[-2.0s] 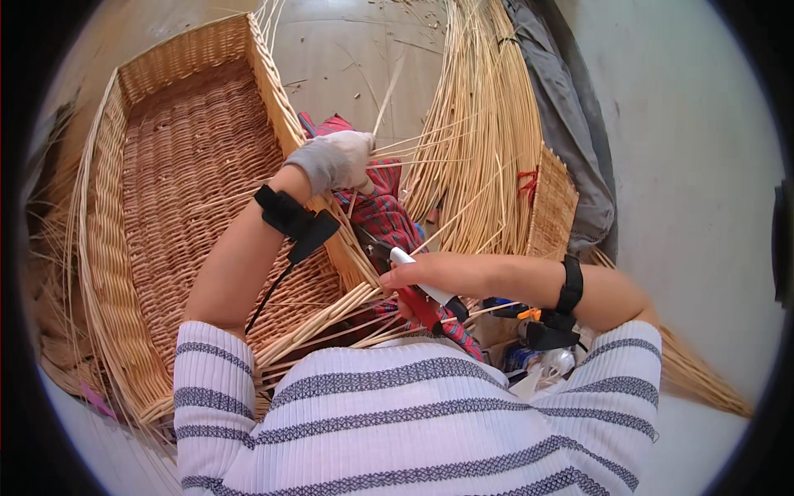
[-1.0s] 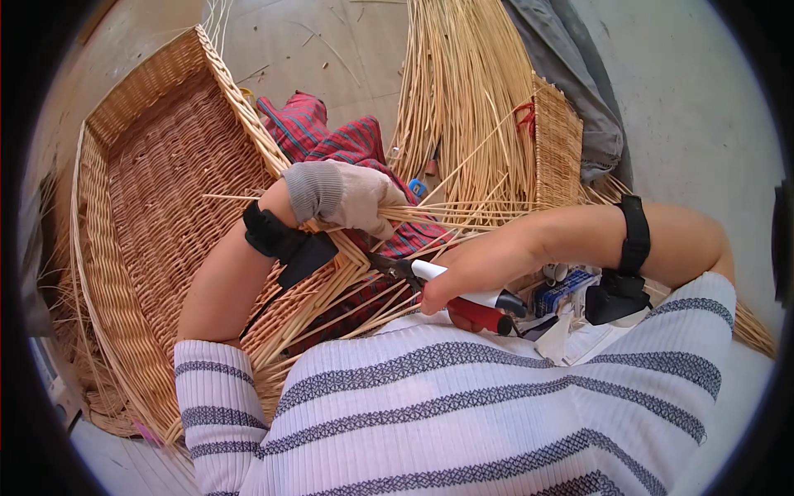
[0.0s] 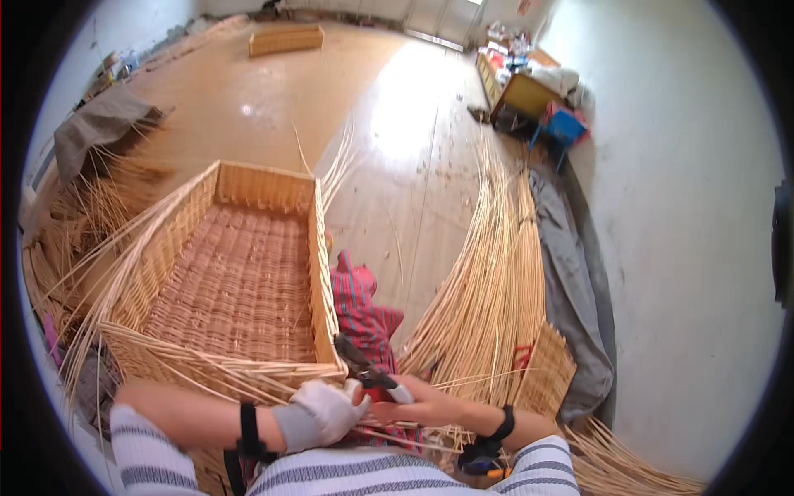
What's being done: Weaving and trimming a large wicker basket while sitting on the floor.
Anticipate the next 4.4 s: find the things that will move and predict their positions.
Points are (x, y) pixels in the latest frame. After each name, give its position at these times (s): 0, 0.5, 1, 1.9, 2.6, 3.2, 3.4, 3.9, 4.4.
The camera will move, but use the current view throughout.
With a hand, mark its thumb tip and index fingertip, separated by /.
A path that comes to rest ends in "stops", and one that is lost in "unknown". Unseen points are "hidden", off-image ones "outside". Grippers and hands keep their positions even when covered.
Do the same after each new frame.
large rectangular wicker basket: (233, 275) (220, 286) (212, 304) (200, 317) (181, 331) (189, 327) (192, 328) (159, 330) (159, 330)
red and white pruning shears: (368, 374) (350, 345) (350, 354) (302, 338) (251, 333) (209, 322) (205, 317) (197, 392) (136, 302)
bunch of wicker strand ends: (360, 424) (347, 366) (361, 399) (329, 408) (301, 414) (300, 414) (305, 421) (215, 393) (96, 405)
left hand: (355, 408)/(353, 399) (341, 365)/(338, 356) (341, 393)/(345, 387) (322, 393)/(324, 389) (299, 422)/(297, 418) (317, 426)/(309, 428) (317, 432)/(307, 434) (219, 398)/(218, 397) (103, 390)/(101, 383)
right hand: (371, 414)/(356, 403) (344, 373)/(339, 366) (340, 357)/(381, 359) (300, 351)/(341, 349) (244, 340)/(286, 341) (200, 326)/(240, 332) (195, 321)/(234, 331) (187, 396)/(217, 392) (122, 301)/(155, 314)

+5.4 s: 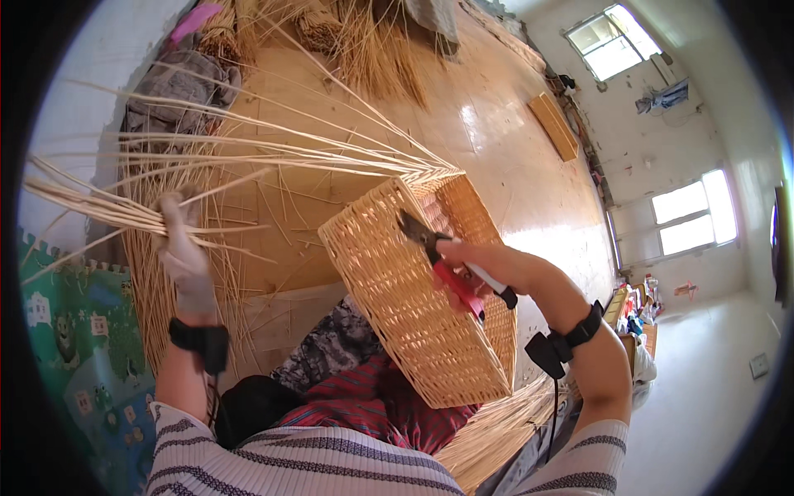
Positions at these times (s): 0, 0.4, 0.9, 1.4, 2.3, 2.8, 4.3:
large rectangular wicker basket: (422, 288) (422, 288) (427, 275) (437, 276) (504, 314) (483, 357) (483, 357)
red and white pruning shears: (447, 258) (442, 239) (518, 317) (467, 383) (445, 426) (434, 424) (435, 414)
bunch of wicker strand ends: (143, 218) (156, 279) hidden hidden hidden hidden hidden
bunch of wicker strand ends: (323, 155) (323, 155) (323, 155) (353, 166) (427, 302) (355, 395) (424, 391)
left hand: (172, 204)/(185, 201) (178, 305)/(178, 314) (263, 241)/(276, 214) (354, 174)/(366, 162) (471, 341)/(466, 326) (394, 403)/(417, 386) (418, 400)/(466, 386)
right hand: (437, 243)/(441, 287) (432, 226)/(430, 270) (492, 332)/(485, 331) (454, 382)/(457, 375) (456, 417)/(447, 416) (433, 426)/(417, 415) (431, 413)/(421, 403)

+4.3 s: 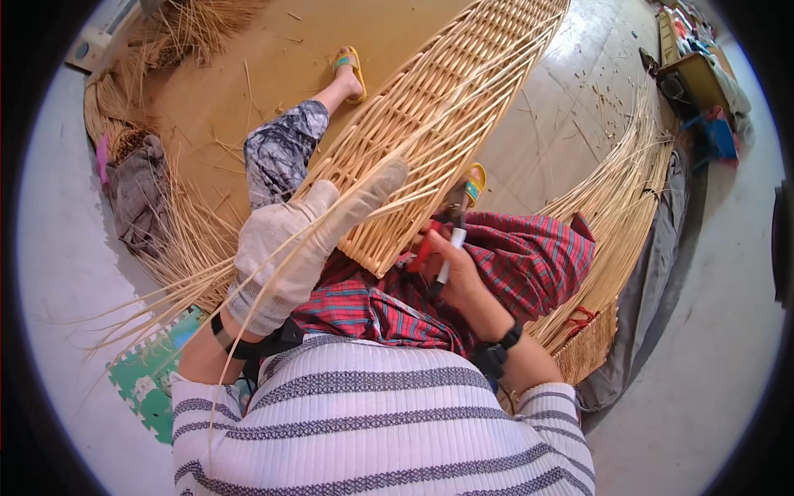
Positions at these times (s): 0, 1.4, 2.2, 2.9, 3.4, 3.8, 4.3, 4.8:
red and white pruning shears: (444, 233) (470, 227) (484, 227) (512, 168) (519, 154) (524, 128) (533, 94) (552, 70)
bunch of wicker strand ends: (304, 223) (349, 202) (371, 125) (397, 74) (420, 87) (457, 54) outside outside
left hand: (326, 235)/(366, 181) (352, 228)/(388, 163) (356, 185)/(419, 146) (363, 131)/(377, 27) (402, 113)/(399, 105) (428, 89)/(415, 85) outside outside
right hand: (431, 234)/(420, 227) (463, 231)/(442, 237) (492, 215)/(457, 245) (522, 153)/(490, 172) (534, 144)/(498, 163) (530, 117)/(500, 142) (547, 79)/(523, 101) (563, 57)/(537, 72)

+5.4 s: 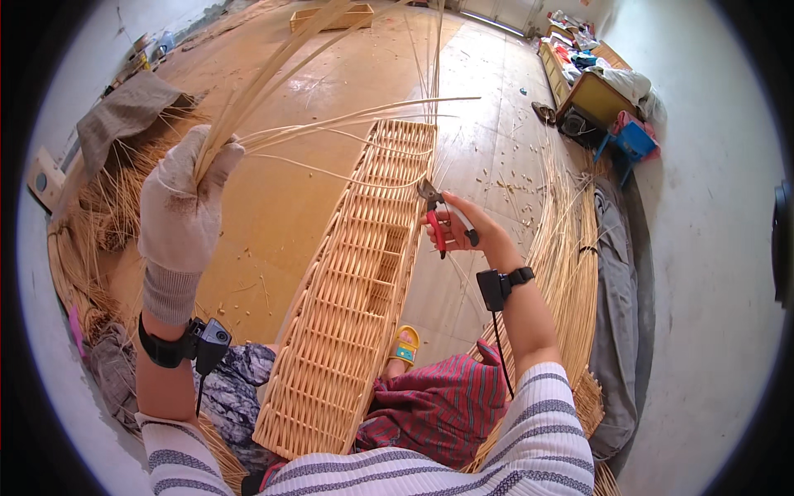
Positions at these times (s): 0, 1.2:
red and white pruning shears: (439, 213) (445, 177)
bunch of wicker strand ends: (223, 136) (229, 178)
left hand: (231, 154)/(224, 140) (219, 209)/(208, 188)
right hand: (446, 190)/(425, 218) (450, 161)/(433, 186)

